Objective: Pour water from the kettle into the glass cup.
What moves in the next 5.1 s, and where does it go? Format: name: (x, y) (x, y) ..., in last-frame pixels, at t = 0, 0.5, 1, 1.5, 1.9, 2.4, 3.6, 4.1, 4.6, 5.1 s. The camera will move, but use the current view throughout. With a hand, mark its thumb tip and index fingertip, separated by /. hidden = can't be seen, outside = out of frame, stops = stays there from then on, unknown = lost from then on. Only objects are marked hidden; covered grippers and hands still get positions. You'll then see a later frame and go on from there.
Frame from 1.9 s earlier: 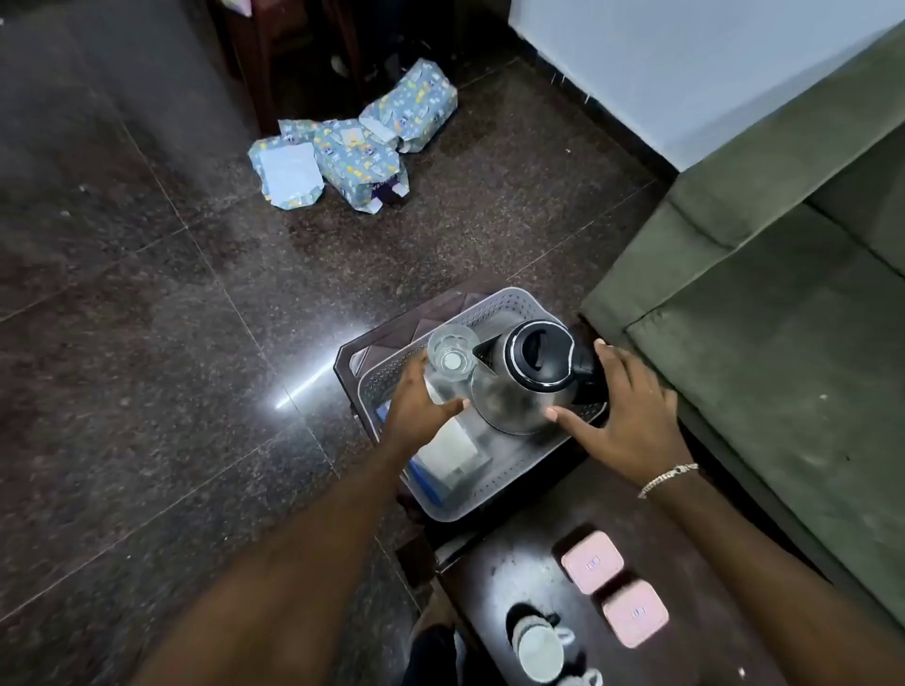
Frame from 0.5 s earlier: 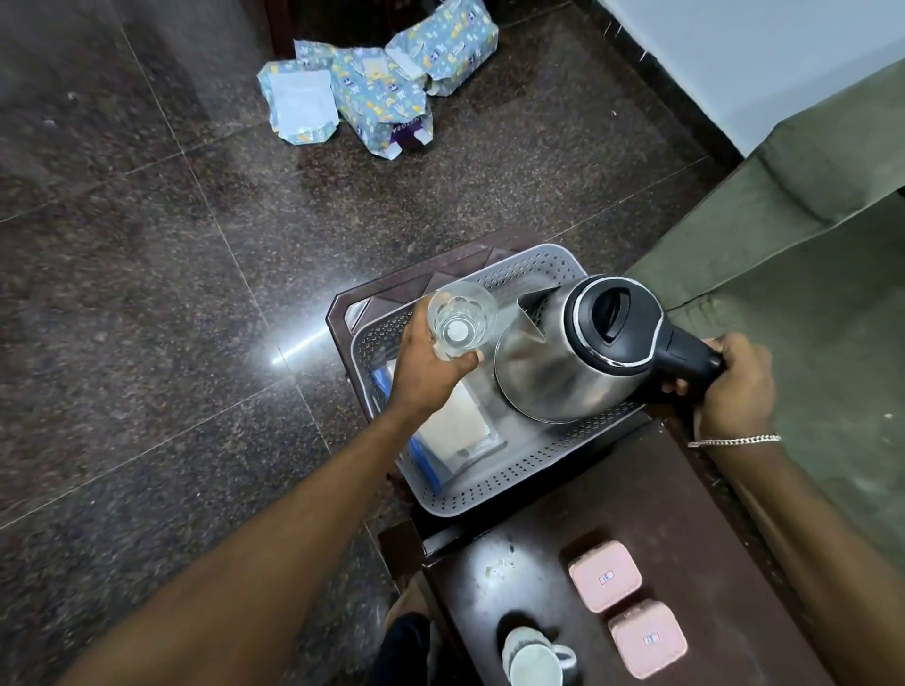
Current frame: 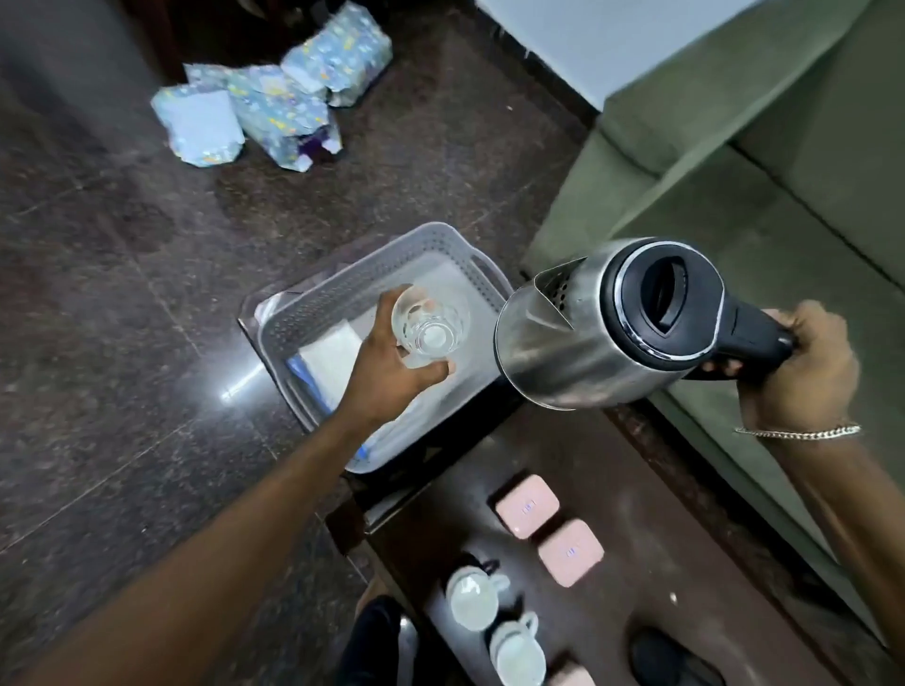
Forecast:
steel electric kettle: (622, 325) (815, 528) (867, 646) (826, 664) (818, 682) outside outside outside (792, 664) (821, 650)
clear drinking glass: (430, 325) (596, 518) (631, 626) (634, 619) (626, 618) stops
left hand: (451, 369)/(422, 298) (616, 582)/(592, 489) (627, 677)/(642, 600) (635, 664)/(647, 598) (621, 659)/(633, 591) (620, 665)/(637, 598) (616, 682)/(619, 586) outside/(617, 586) (616, 681)/(611, 585) outside/(607, 578)
right hand: (762, 323)/(720, 322) outside outside (866, 629)/outside (848, 658)/(878, 685) (823, 678)/outside (816, 683)/outside (842, 667)/outside (886, 652)/outside outside

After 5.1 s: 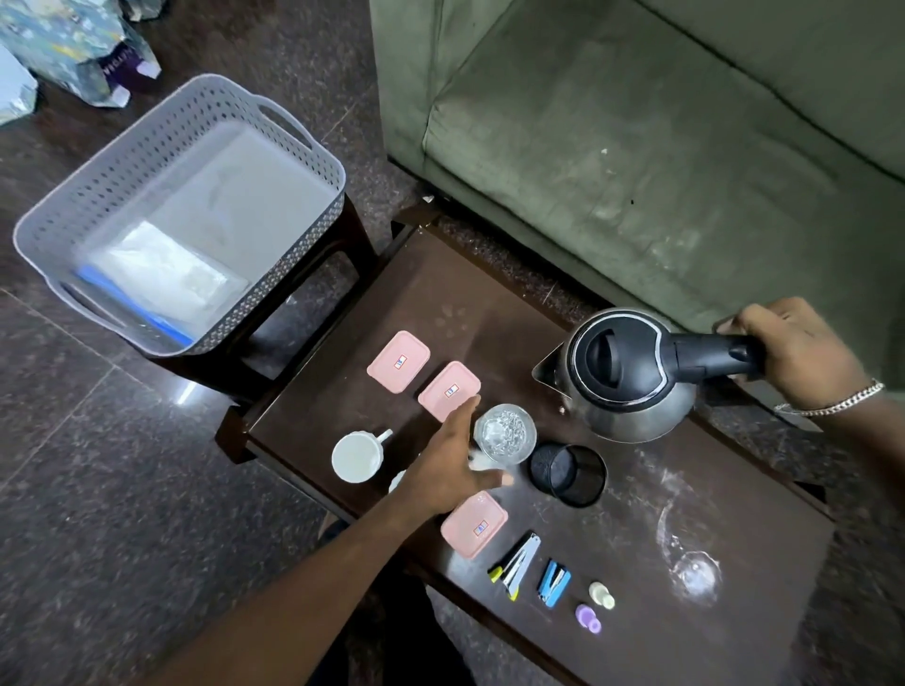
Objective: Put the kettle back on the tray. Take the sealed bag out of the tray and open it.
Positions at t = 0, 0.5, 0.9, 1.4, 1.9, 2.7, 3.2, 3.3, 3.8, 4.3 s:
steel electric kettle: (626, 372) (539, 285) (349, 141) (209, 105) (224, 138) stops
clear zip bag with blue seal: (157, 284) (157, 284) (157, 284) (157, 284) (157, 284) (172, 277) (182, 277) (178, 276) (164, 259) (194, 248)
white tissue: (163, 276) (163, 276) (163, 276) (163, 276) (163, 276) (178, 269) (188, 271) (184, 270) (170, 253) (198, 211)
left hand: (506, 477)/(473, 396) (515, 383)/(455, 277) (346, 247)/(267, 134) (216, 183)/(152, 94) (230, 205)/(171, 130) (167, 278)/(108, 228) (140, 246)/(129, 261) (140, 241)/(133, 257) (134, 218)/(104, 235) (178, 228)/(162, 247)
right hand: (725, 319)/(712, 356) (679, 215)/(644, 259) (476, 34)/(461, 100) (286, 34)/(290, 80) (298, 89)/(306, 117) (144, 256)/(153, 257) (150, 311)/(166, 269) (156, 303)/(168, 263) (156, 280)/(158, 263) (172, 248)/(175, 252)

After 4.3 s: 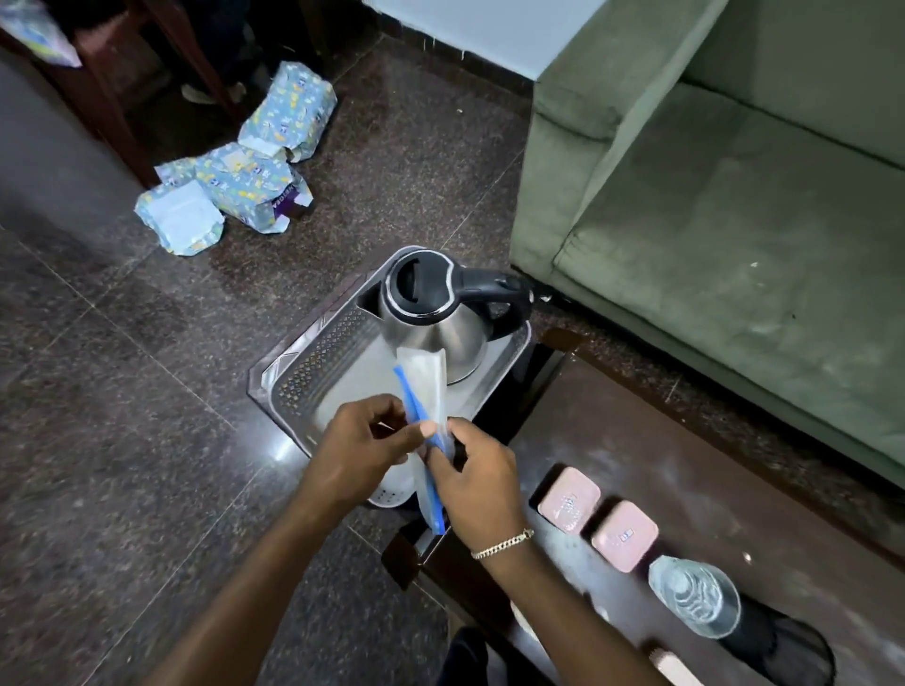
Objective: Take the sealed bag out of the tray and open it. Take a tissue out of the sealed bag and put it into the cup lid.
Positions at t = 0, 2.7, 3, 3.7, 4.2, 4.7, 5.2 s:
clear zip bag with blue seal: (426, 424) outside outside (799, 536) (768, 521) (756, 529) (757, 529)
white tissue: (427, 389) (890, 511) outside outside outside outside outside
left hand: (436, 426)/(417, 439) outside outside (796, 533)/(836, 472) (760, 517)/(787, 457) (748, 523)/(780, 464) (750, 522)/(784, 465)
right hand: (429, 443)/(431, 445) outside outside/(901, 539) outside outside outside outside

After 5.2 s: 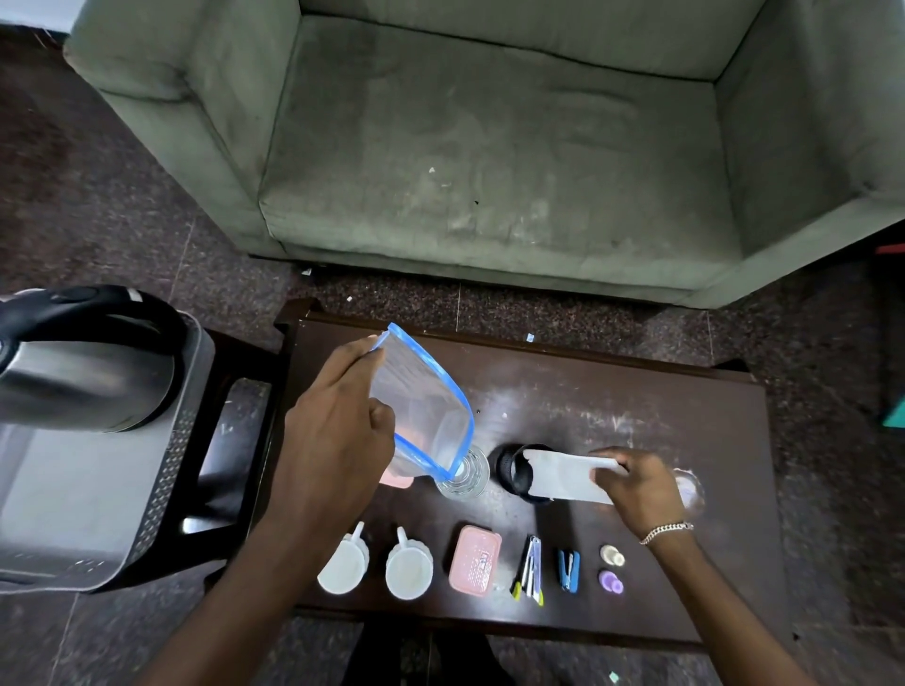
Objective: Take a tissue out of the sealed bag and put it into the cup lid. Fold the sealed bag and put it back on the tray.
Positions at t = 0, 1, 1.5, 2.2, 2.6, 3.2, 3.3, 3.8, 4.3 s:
clear zip bag with blue seal: (423, 405) (441, 424) (456, 434) (478, 416) (479, 427) (481, 468) (478, 476) (441, 468) (228, 475)
left hand: (367, 411)/(379, 348) (397, 396)/(397, 366) (394, 406)/(352, 325) (453, 428)/(405, 333) (440, 421)/(431, 376) (435, 408)/(426, 420) (453, 414)/(446, 425) (382, 395)/(365, 397) (163, 475)/(168, 460)
right hand: (598, 475)/(584, 461) (438, 526)/(467, 429) (525, 429)/(547, 426) (523, 436)/(570, 357) (531, 437)/(536, 398) (539, 458)/(545, 444) (500, 473)/(511, 412) (476, 468)/(489, 476) (311, 449)/(289, 420)

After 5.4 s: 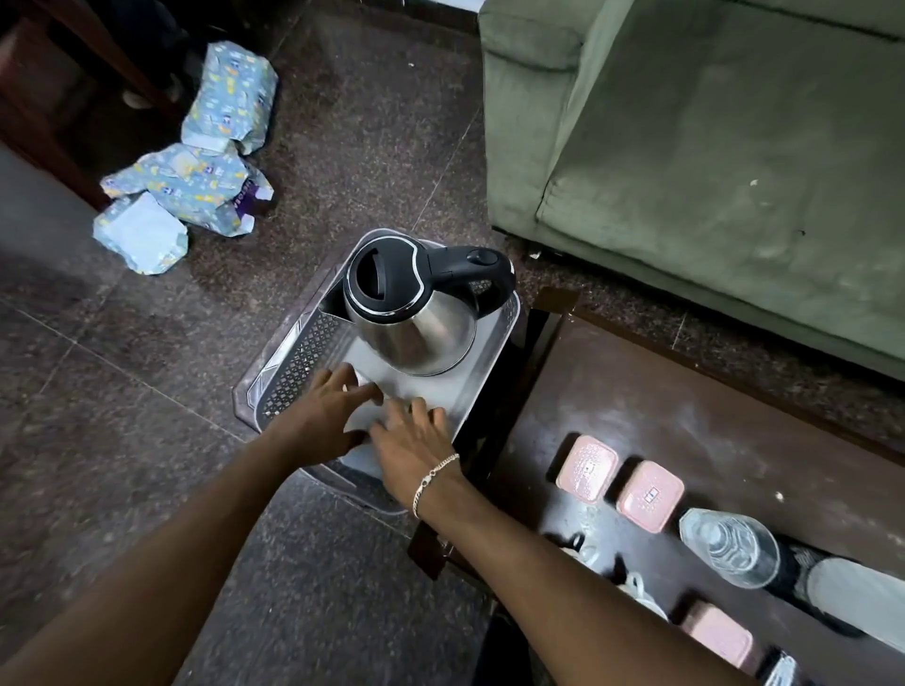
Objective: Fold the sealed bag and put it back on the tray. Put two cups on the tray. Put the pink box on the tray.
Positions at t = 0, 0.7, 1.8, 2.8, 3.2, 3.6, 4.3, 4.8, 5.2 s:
small white cup: (578, 554) (578, 554) (578, 578) (354, 372) (347, 349) stops
small white cup: (641, 595) (641, 595) (632, 615) (433, 408) (437, 393) stops
small pink box: (587, 468) (587, 468) (587, 468) (587, 468) (587, 468) (587, 468) (587, 468) (587, 468) (603, 478)
left hand: (366, 442)/(379, 399) (358, 462)/(369, 405) (558, 610)/(593, 566) (372, 399)/(333, 359) (365, 370)/(334, 336) (367, 363)/(334, 325) (392, 416)/(357, 400) (578, 501)/(575, 455) (578, 501)/(611, 438)
right hand: (394, 451)/(383, 433) (389, 462)/(387, 455) (655, 671)/(622, 596) (427, 434)/(449, 381) (428, 417)/(457, 379) (426, 429)/(451, 375) (455, 442)/(481, 379) (639, 525)/(664, 474) (641, 533)/(672, 462)

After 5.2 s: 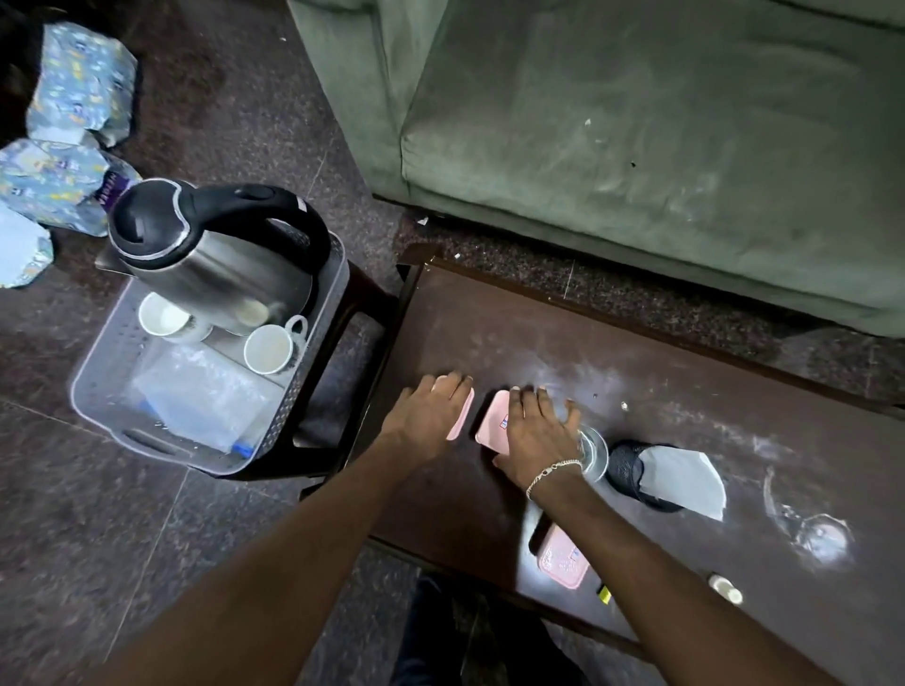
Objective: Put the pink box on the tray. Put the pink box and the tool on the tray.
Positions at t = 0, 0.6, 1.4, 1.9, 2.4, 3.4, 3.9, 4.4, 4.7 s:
small pink box: (460, 412) (323, 398) (150, 382) (154, 387) (162, 375) (138, 375) stops
small pink box: (496, 421) (384, 412) (216, 416) (226, 412) (227, 393) (252, 411) stops
small pink box: (563, 556) (563, 556) (563, 556) (563, 556) (563, 556) (563, 556) (575, 557) (577, 553) (523, 541)
gray and yellow stapler tool: (605, 594) (605, 594) (605, 594) (605, 594) (605, 594) (605, 594) (605, 594) (632, 575) (601, 580)
left hand: (438, 437)/(463, 372) (305, 443)/(325, 353) (124, 433)/(159, 352) (128, 423)/(167, 353) (167, 414)/(175, 354) (354, 452)/(342, 408) (547, 590)/(569, 505) (544, 578)/(585, 516) (493, 569)/(533, 500)
right hand: (497, 456)/(520, 386) (380, 463)/(401, 374) (228, 459)/(233, 404) (234, 431)/(233, 401) (204, 434)/(203, 406) (435, 482)/(448, 453) (597, 586)/(616, 550) (622, 580)/(637, 551) (592, 581)/(607, 538)

